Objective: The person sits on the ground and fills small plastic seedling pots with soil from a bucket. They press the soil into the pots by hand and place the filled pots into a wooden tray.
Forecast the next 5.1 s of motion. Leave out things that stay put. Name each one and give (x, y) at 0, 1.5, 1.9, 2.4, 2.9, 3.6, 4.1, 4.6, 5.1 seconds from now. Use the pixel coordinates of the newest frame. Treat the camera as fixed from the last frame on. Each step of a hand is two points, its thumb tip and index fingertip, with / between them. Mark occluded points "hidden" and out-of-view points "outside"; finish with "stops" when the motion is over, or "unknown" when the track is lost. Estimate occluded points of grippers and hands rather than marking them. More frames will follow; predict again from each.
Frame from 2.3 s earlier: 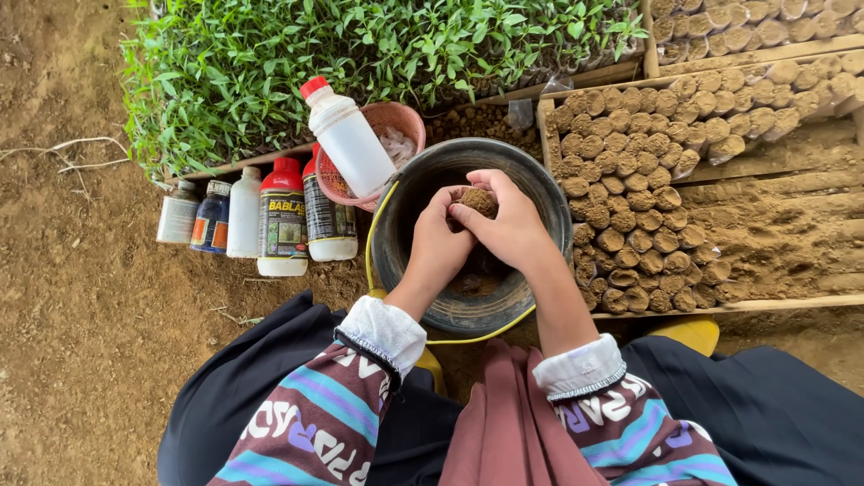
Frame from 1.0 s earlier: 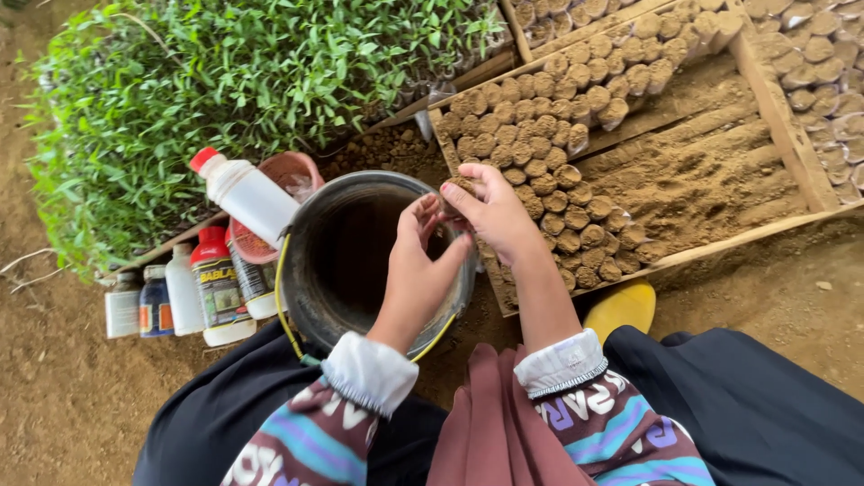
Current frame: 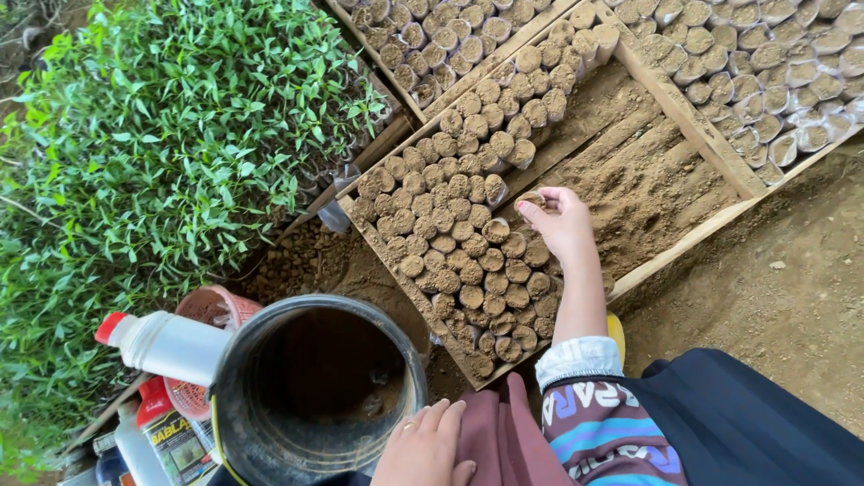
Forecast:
small soil-filled plastic pot: (531, 205) hidden (478, 243) stops
small clear plastic seedling pot: (378, 378) (378, 378) (378, 378) (372, 363) (367, 349) (288, 412) (275, 407) (282, 396) (287, 394)
left hand: (466, 468)/(455, 403) (340, 433)/(321, 376) (290, 444)/(281, 399) (298, 462)/(290, 417) (314, 464)/(302, 427) (283, 467)/(257, 417) (276, 440)/(243, 395) (270, 422)/(251, 385) (281, 418)/(265, 383)
right hand: (521, 207)/(541, 192) (497, 211)/(498, 200) (397, 281)/(391, 272) (375, 376)/(379, 364) (376, 347)/(374, 338) (327, 372)/(318, 364) (300, 383)/(297, 378) (288, 385)/(278, 365) (300, 388)/(306, 382)

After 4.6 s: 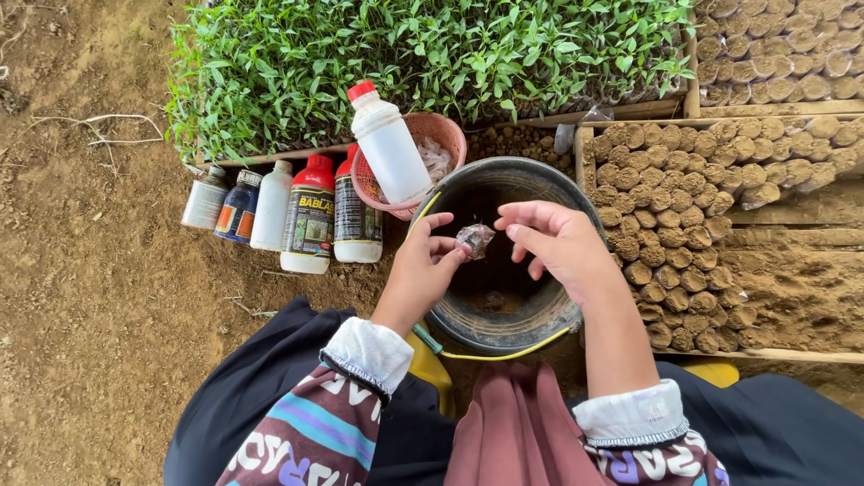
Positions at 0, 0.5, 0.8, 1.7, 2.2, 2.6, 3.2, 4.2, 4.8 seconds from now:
small clear plastic seedling pot: (475, 240) (473, 243) (479, 244) (469, 247) (467, 252) (469, 256) (466, 260) stops
left hand: (457, 252)/(447, 216) (462, 257)/(456, 223) (474, 255)/(456, 215) (454, 253)/(464, 255) (449, 254)/(464, 249) (453, 256)/(466, 253) (456, 266)/(463, 257) (460, 268)/(463, 255) (460, 271)/(461, 246)
right hand: (512, 231)/(502, 212) (486, 245)/(488, 245) (492, 248)/(493, 248) (498, 235)/(496, 233) (486, 300)/(488, 298) (481, 287)/(484, 273) (482, 310)/(477, 306) (473, 263)/(462, 248) (488, 250)/(471, 234)

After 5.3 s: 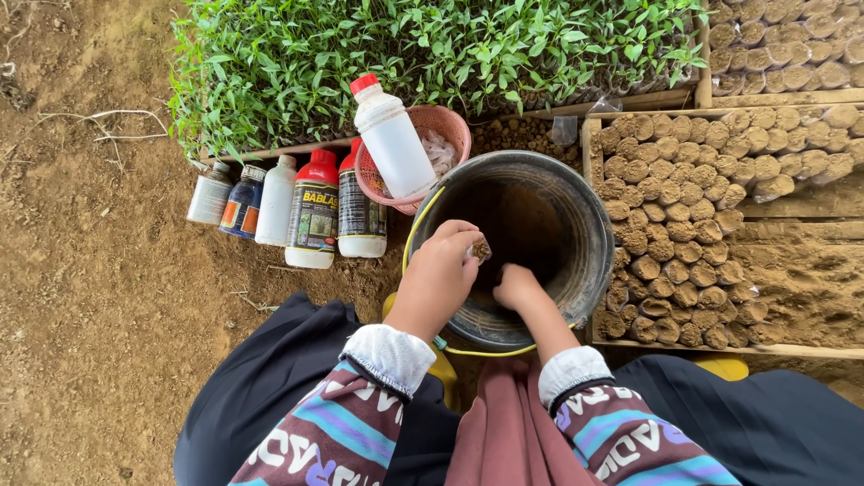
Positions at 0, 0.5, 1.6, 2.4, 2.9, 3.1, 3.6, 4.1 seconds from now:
right hand: (500, 290)/(503, 279) (496, 304)/(490, 299) (485, 288)/(481, 284) (484, 282)/(481, 276) (490, 252)/(481, 243) (484, 252)/(473, 242) stops

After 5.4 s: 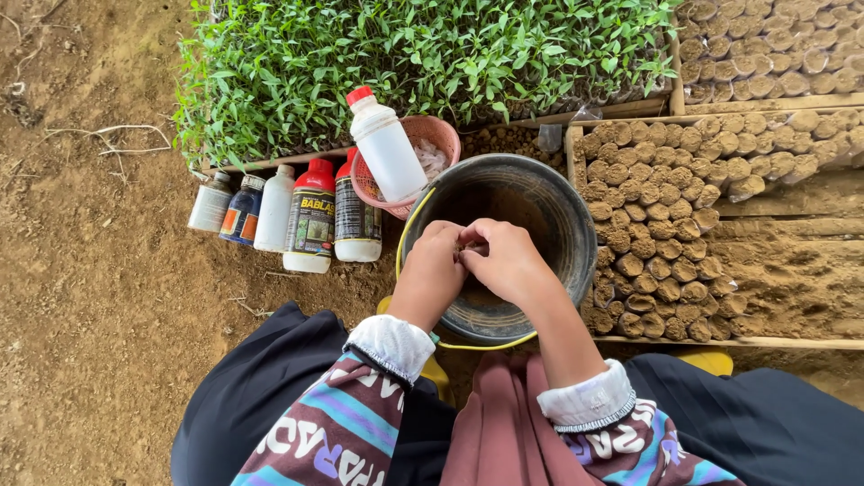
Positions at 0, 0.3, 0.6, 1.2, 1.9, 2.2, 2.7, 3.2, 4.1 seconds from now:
right hand: (468, 257)/(459, 247) (468, 254)/(459, 244) (463, 257)/(454, 248) (466, 255)/(457, 246) (482, 227)/(475, 220) (485, 267)/(485, 261) (485, 300)/(497, 281) (482, 305)/(487, 288) (477, 307)/(471, 301)

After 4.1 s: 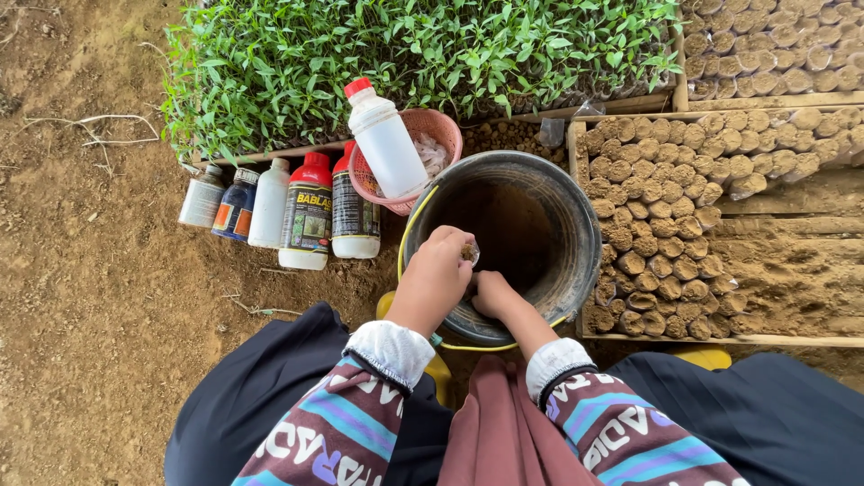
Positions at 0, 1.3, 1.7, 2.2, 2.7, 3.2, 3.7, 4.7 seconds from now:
left hand: (462, 264)/(469, 238) (465, 278)/(471, 259) (463, 274)/(471, 253) (462, 270)/(467, 248) (464, 267)/(467, 245) (466, 267)/(468, 246) (466, 266)/(467, 246) (461, 272)/(461, 251)
right hand: (476, 300)/(469, 294) (477, 298)/(470, 283) (477, 300)/(470, 288) (476, 296)/(471, 289) (480, 269)/(476, 264) (482, 243)/(475, 233) (479, 244)/(470, 235) (474, 249)/(466, 241)

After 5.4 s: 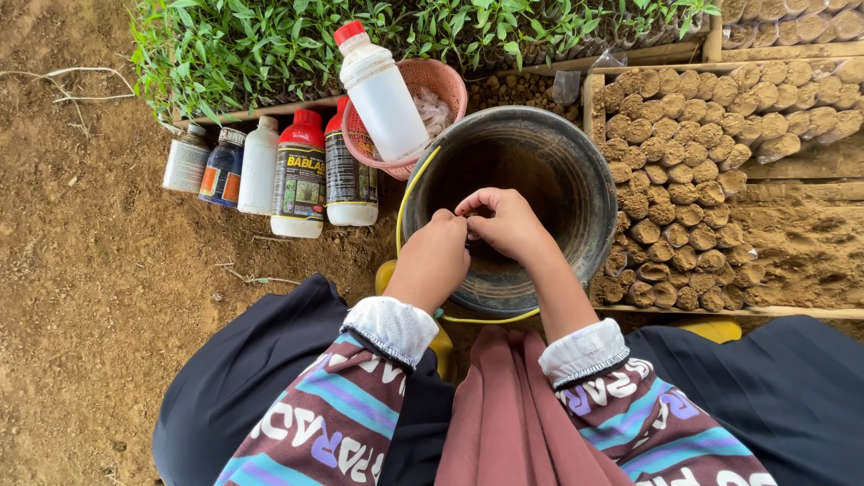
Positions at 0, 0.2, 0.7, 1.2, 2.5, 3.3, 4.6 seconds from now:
left hand: (460, 249)/(455, 239) (458, 247)/(455, 237) (456, 246)/(454, 236) (456, 249)/(453, 237) (458, 250)/(457, 233) (460, 249)/(463, 234) (448, 239)/(453, 208)
right hand: (473, 224)/(458, 213) (473, 223)/(457, 214) (472, 224)/(457, 214) (472, 224)/(457, 215) (464, 227)/(458, 219) (459, 224)/(454, 219) (490, 241)/(484, 233)

